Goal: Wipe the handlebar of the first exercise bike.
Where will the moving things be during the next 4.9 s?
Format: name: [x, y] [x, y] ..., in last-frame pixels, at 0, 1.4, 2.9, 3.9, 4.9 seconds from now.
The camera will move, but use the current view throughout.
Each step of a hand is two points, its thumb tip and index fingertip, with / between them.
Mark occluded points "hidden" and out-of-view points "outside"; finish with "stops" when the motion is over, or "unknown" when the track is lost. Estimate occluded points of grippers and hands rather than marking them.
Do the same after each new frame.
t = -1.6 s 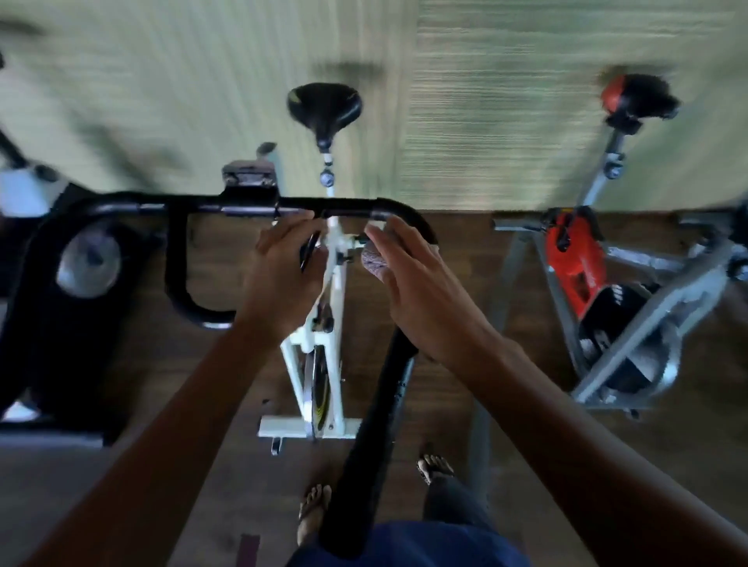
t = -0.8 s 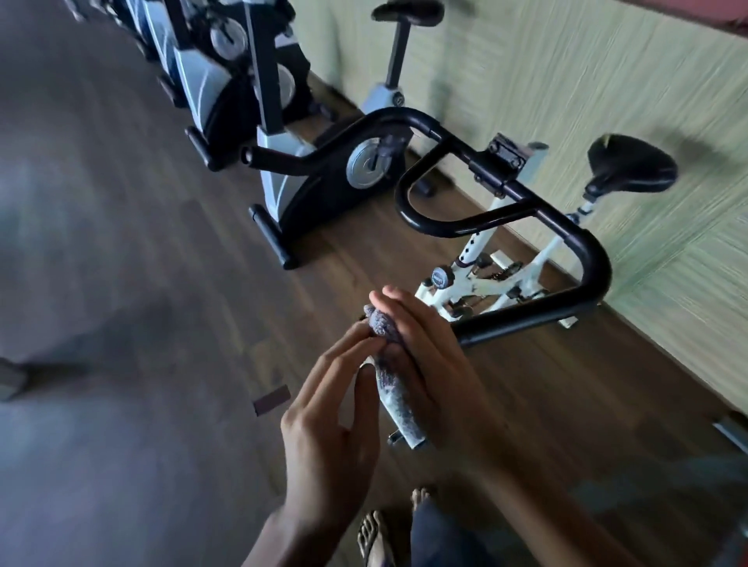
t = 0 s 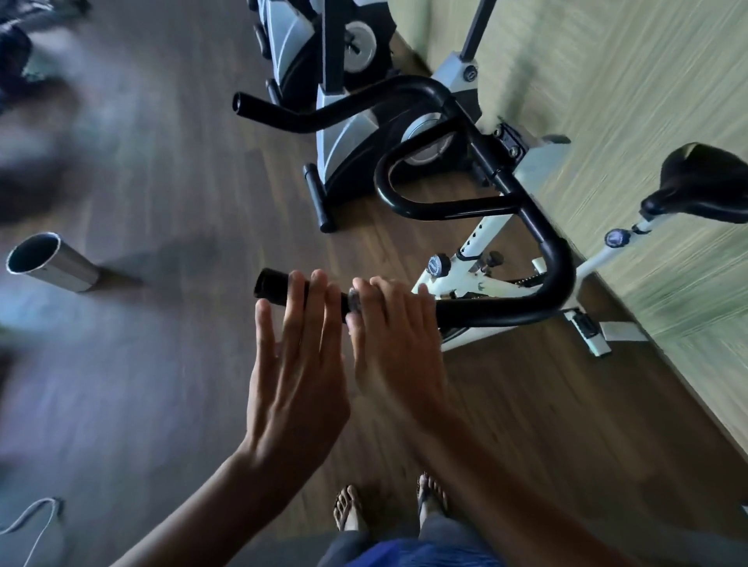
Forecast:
grey cleaning cloth: [354, 302] [505, 302] [413, 316] [508, 318] [568, 275]
left hand: [317, 352]/[310, 284] [409, 344]/[404, 292] [375, 362]/[370, 318] [458, 346]/[449, 294] [534, 309]/[502, 294]
right hand: [366, 310]/[371, 284] [500, 292]/[497, 275] [401, 320]/[401, 290] [489, 321]/[483, 295] [565, 291]/[549, 281]

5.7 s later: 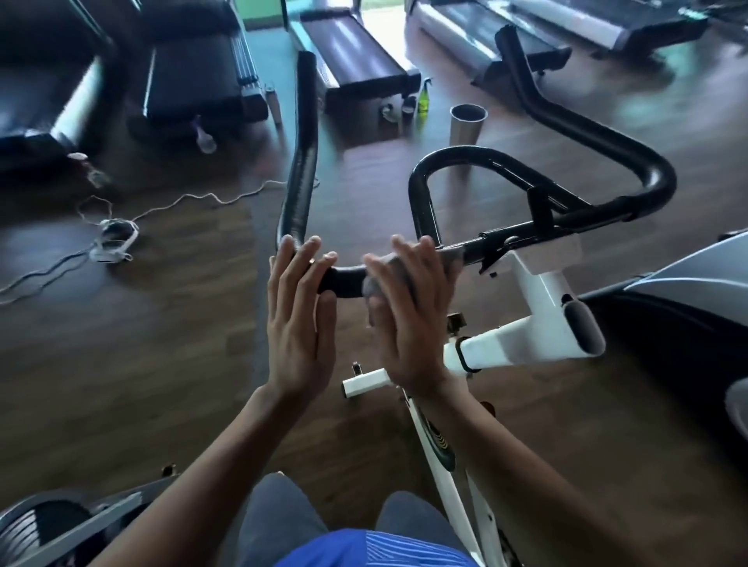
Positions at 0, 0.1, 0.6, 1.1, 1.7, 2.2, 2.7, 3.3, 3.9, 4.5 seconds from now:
grey cleaning cloth: [397, 278] [413, 271] [411, 272] [381, 194] [349, 113] [381, 73] [362, 63] [332, 97] [343, 34] [334, 63]
left hand: [322, 286]/[326, 257] [323, 287]/[326, 257] [327, 287]/[331, 257] [277, 184]/[297, 182] [331, 13]/[345, 17] [408, 42]/[421, 38] [418, 35]/[427, 50] [384, 104]/[375, 110] [357, 41]/[340, 33] [341, 72]/[341, 52]
right hand: [386, 281]/[380, 247] [399, 276]/[392, 246] [400, 272]/[398, 245] [378, 190]/[379, 177] [374, 54]/[401, 55] [414, 30]/[442, 39] [389, 28]/[417, 30] [325, 67]/[333, 78] [317, 2]/outside [338, 54]/[320, 75]

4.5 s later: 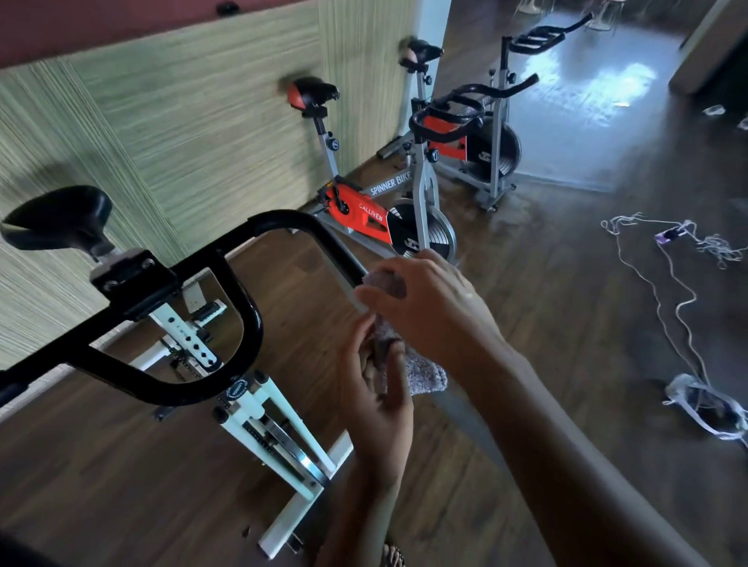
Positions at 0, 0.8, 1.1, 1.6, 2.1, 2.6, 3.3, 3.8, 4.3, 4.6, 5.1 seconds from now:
grey cleaning cloth: [400, 333] [410, 316] [407, 311] [370, 282] [335, 234] [291, 216] [247, 225] [317, 211] [309, 228] [311, 247] [316, 250]
left hand: [395, 346]/[377, 312] [399, 327]/[404, 289] [394, 317]/[406, 288] [365, 291]/[372, 265] [325, 234]/[334, 220] [296, 227]/[285, 206] [259, 229]/[242, 213] [324, 213]/[325, 204] [297, 226]/[290, 224] [261, 298]/[242, 251] [254, 289]/[255, 266]
right hand: [361, 286]/[370, 276] [438, 302]/[430, 315] [437, 298]/[429, 314] [382, 257]/[378, 263] [342, 207]/[324, 213] [314, 208]/[297, 205] [305, 216]/[293, 207] [349, 202]/[337, 198] [312, 219]/[302, 215] [318, 226]/[297, 211] [314, 234]/[311, 204]

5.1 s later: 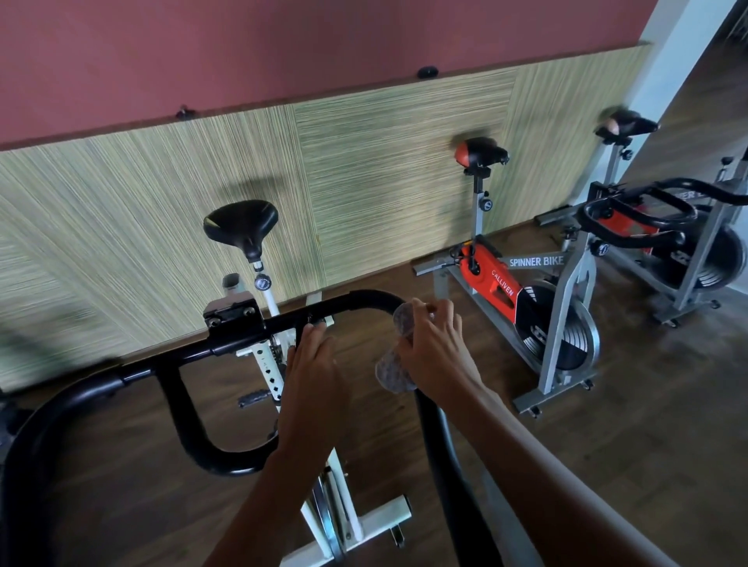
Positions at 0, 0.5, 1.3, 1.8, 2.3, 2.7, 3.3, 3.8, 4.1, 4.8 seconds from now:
grey cleaning cloth: [399, 351] [402, 363] [527, 469] [457, 540] [459, 494] [436, 446] [426, 364] [417, 357] [406, 333] [347, 296]
left hand: [324, 368]/[335, 343] [329, 377]/[335, 349] [442, 518]/[470, 531] [425, 531]/[465, 506] [436, 530]/[465, 506] [413, 472]/[450, 428] [426, 452]/[451, 426] [311, 342]/[312, 329] [302, 354]/[306, 335] [291, 390]/[322, 373]
right hand: [403, 335]/[414, 299] [401, 356]/[408, 312] [516, 467]/[565, 451] [443, 510]/outside [439, 468]/[460, 522] [421, 409]/[455, 494] [403, 353]/[443, 384] [410, 363]/[436, 350] [406, 332]/[431, 326] [358, 298]/[384, 281]

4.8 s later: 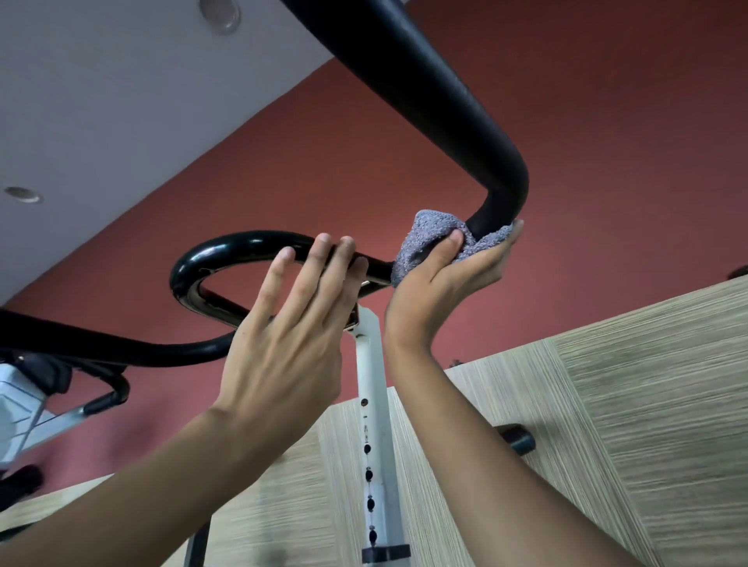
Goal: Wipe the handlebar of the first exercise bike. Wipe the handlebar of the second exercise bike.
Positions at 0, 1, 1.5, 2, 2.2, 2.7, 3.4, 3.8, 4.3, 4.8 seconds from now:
grey cleaning cloth: [444, 243] [455, 188] [508, 158] [407, 63] [425, 92] [413, 98] outside hidden outside outside
left hand: [320, 316]/[343, 244] [281, 308]/[282, 218] [267, 287]/[260, 260] [265, 298]/[276, 244] [241, 306]/[276, 248] [211, 317]/[267, 253] outside/[499, 5] outside outside outside
right hand: [458, 239]/[514, 231] [487, 166]/[502, 110] outside [349, 119]/[379, 117] [361, 107]/[416, 155] [388, 108]/[425, 138] outside unknown

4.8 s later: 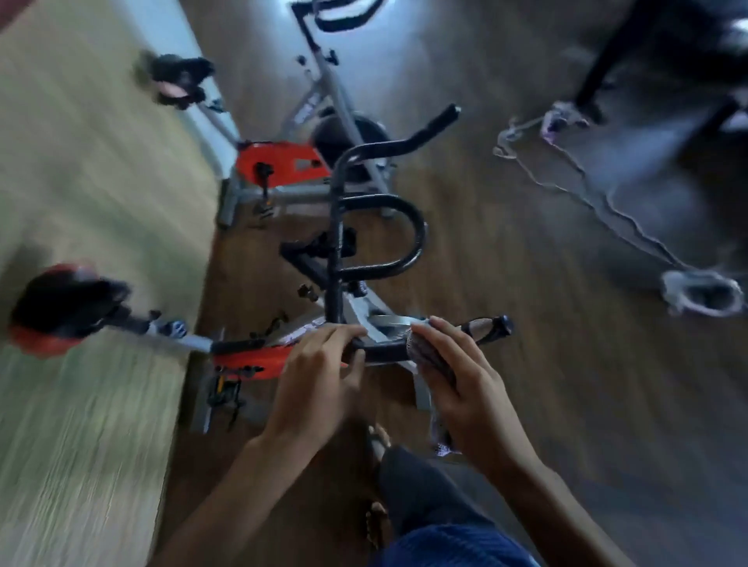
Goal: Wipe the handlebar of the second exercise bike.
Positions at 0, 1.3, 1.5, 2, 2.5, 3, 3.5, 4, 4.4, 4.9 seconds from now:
grey cleaning cloth: [434, 374] [492, 320] [480, 328] [435, 336] [401, 338] [387, 336] [363, 331] [350, 325] [346, 313] [338, 290]
left hand: [360, 347]/[367, 327] [507, 286]/[501, 332] [507, 290]/[495, 328] [504, 288]/[496, 329] [398, 291]/[413, 296] [323, 276]/[352, 266] [323, 276]/[353, 264] [323, 277]/[353, 262] [311, 258]/[340, 240] [312, 256]/[336, 232]
right hand: [418, 353]/[415, 320] [469, 310]/[507, 307] [446, 336]/[494, 313] [410, 324]/[455, 331] [395, 334]/[433, 336] [381, 338]/[417, 337] [348, 328]/[378, 324] [338, 320]/[363, 321] [335, 312]/[361, 307] [327, 294]/[345, 262]

